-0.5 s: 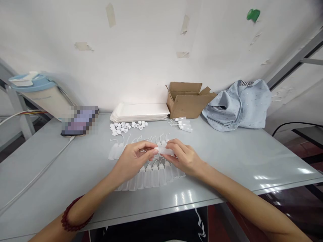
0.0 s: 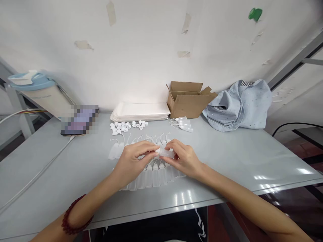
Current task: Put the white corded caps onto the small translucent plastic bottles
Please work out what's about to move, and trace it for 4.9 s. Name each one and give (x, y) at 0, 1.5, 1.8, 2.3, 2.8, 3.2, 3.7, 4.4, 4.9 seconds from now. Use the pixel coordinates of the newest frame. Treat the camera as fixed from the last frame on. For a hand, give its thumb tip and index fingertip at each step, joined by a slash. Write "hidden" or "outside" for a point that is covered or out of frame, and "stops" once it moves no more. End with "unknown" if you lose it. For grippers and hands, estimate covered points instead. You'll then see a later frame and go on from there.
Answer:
left hand: (157, 153)/(162, 151) (160, 152)/(160, 152) (159, 155)/(160, 150) (161, 152)/(160, 148) (161, 156)/(160, 153) (159, 153)/(159, 162) (160, 153)/(160, 163) (159, 151)/(160, 163) (161, 156)/(159, 168)
right hand: (162, 156)/(166, 152) (166, 156)/(170, 159) (164, 156)/(169, 157) (164, 155)/(169, 154) (163, 158)/(168, 155) (164, 158)/(166, 154) (164, 158)/(164, 152) (165, 157)/(162, 153) (165, 158)/(163, 157)

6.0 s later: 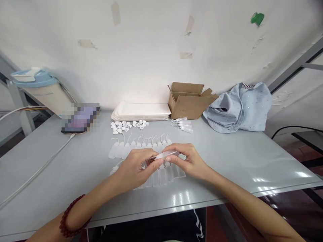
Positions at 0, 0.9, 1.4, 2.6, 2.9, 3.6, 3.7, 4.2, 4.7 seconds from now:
small translucent plastic bottle: (169, 154) (178, 138) (188, 131) (190, 133) stops
small translucent plastic bottle: hidden (171, 147) (171, 147) (170, 147) (171, 147) (163, 157) (162, 157) (163, 157) (163, 154)
small white cap: (159, 156) (169, 139) (179, 130) (183, 131) stops
small white cap: hidden hidden hidden (142, 137) (146, 140) (152, 143) (155, 146) stops
left hand: (162, 159)/(157, 169) (142, 138)/(145, 138) (125, 133)/(131, 131) (144, 136)/(142, 136) (147, 137)/(149, 136) (154, 144)/(155, 142) (156, 146)/(156, 144) stops
right hand: (165, 158)/(162, 156) (174, 138)/(173, 139) (187, 133)/(186, 130) (169, 145)/(173, 146) (171, 144)/(176, 148) (164, 155)/(161, 160) (163, 156)/(160, 161) (163, 153)/(160, 160) (162, 160)/(160, 154)

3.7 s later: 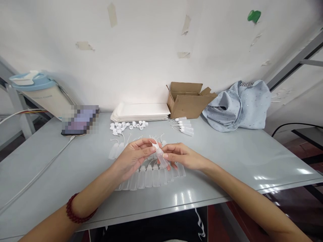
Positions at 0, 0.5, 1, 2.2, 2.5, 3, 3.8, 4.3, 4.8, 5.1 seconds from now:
small translucent plastic bottle: (162, 157) (163, 157) (163, 153) (166, 154) (163, 150) (164, 150) (164, 149) (165, 150) (178, 131) (181, 134)
small white cap: (155, 146) (155, 147) (155, 146) (157, 148) (154, 147) (156, 151) (156, 151) (158, 151) (172, 132) (174, 133)
left hand: (156, 146)/(156, 144) (157, 148)/(156, 146) (157, 147)/(155, 145) (158, 149)/(159, 151) (157, 148)/(156, 152) (158, 151)/(156, 159) (159, 152)/(157, 161) (158, 155)/(160, 153) (137, 132)/(140, 130) (139, 131)/(146, 129)
right hand: (163, 155)/(160, 161) (163, 153)/(159, 159) (161, 160)/(160, 154) (166, 149)/(159, 154) (161, 154)/(161, 148) (167, 148)/(162, 149) (168, 146)/(164, 151) (167, 142)/(173, 154) (179, 132)/(178, 129) (180, 136)/(179, 134)

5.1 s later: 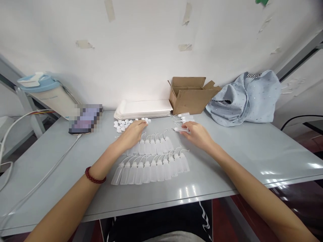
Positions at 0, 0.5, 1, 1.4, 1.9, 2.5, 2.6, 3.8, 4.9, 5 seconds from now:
small translucent plastic bottle: (184, 130) (191, 131) stops
small translucent plastic bottle: (169, 144) (169, 144) (169, 144) (169, 144) (172, 140) (169, 143) (169, 145) (173, 149) (171, 145) (171, 145)
small white cap: (176, 129) (185, 129) stops
small white cap: hidden hidden (143, 130) (145, 133) (154, 140) (156, 138) (159, 140) (163, 147) (161, 145) (161, 144)
left hand: (142, 128)/(148, 126) (140, 128)/(147, 128) (144, 131)/(145, 132) (146, 134)/(146, 133) (156, 141)/(156, 140) (157, 139)/(160, 137) (158, 141)/(161, 140) (161, 149)/(167, 148) (162, 146)/(163, 148) (162, 146)/(163, 147)
right hand: (183, 132)/(182, 130) (193, 132)/(191, 131) (171, 140)/(171, 139) (169, 142)/(170, 140) (171, 140)/(172, 140) (171, 141)/(162, 143) (170, 141)/(162, 145) (168, 139)/(167, 145) (166, 145)/(165, 146) (166, 144)/(165, 146)

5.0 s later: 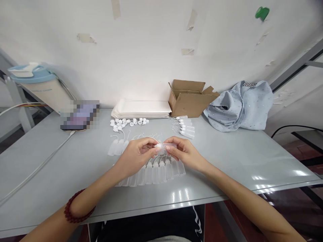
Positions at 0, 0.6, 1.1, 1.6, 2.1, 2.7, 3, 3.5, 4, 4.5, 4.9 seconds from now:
small translucent plastic bottle: (169, 147) (169, 148) (169, 148) (169, 150) (166, 150) (167, 147) (185, 124) (192, 119) stops
small white cap: (159, 146) (160, 148) (160, 149) (162, 152) (160, 152) (161, 147) (178, 119) (185, 118) (183, 119) stops
small white cap: hidden hidden hidden hidden hidden hidden hidden (117, 129) (116, 131) (117, 131) (127, 132)
left hand: (160, 148)/(161, 149) (161, 150)/(162, 156) (161, 150)/(158, 164) (160, 156)/(157, 161) (161, 153)/(153, 166) (158, 151)/(157, 154) (117, 126)/(120, 124) (117, 130)/(119, 131) (114, 130)/(119, 129) (117, 130)/(119, 131) (128, 132)/(126, 132)
right hand: (165, 146)/(163, 148) (166, 147)/(165, 150) (166, 146)/(164, 152) (166, 143)/(173, 153) (165, 144)/(174, 154) (166, 140)/(173, 150) (184, 123)/(179, 126) (190, 121)/(187, 117) (191, 122)/(187, 118) (182, 141)/(192, 150) (183, 164)/(198, 164)

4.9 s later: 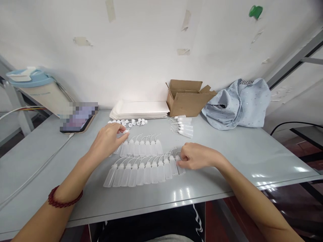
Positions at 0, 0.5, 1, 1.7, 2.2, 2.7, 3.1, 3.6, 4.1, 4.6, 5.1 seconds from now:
small translucent plastic bottle: (180, 165) (182, 152) (176, 141) (164, 154) (167, 154) (167, 155) (169, 156) (167, 150) (167, 150) (168, 150) (165, 150)
small white cap: (126, 132) (127, 128) (126, 126) (156, 145) (158, 150) stops
left hand: (127, 133)/(125, 133) (129, 129)/(126, 130) (129, 125)/(127, 128) (156, 147)/(158, 143) (157, 150)/(160, 151) (161, 153)/(158, 155) (159, 157)/(161, 156) (159, 153)/(160, 151) (158, 147)/(157, 159) (158, 150)/(156, 162) (157, 156)/(159, 155)
right hand: (182, 163)/(196, 163) (182, 152)/(193, 156) (174, 141)/(179, 147) (164, 153)/(161, 162) (165, 146)/(164, 159) (164, 146)/(162, 154) (165, 145)/(165, 151) (166, 145)/(173, 157) (164, 153)/(162, 149) (166, 150)/(164, 149) (166, 143)/(172, 154)

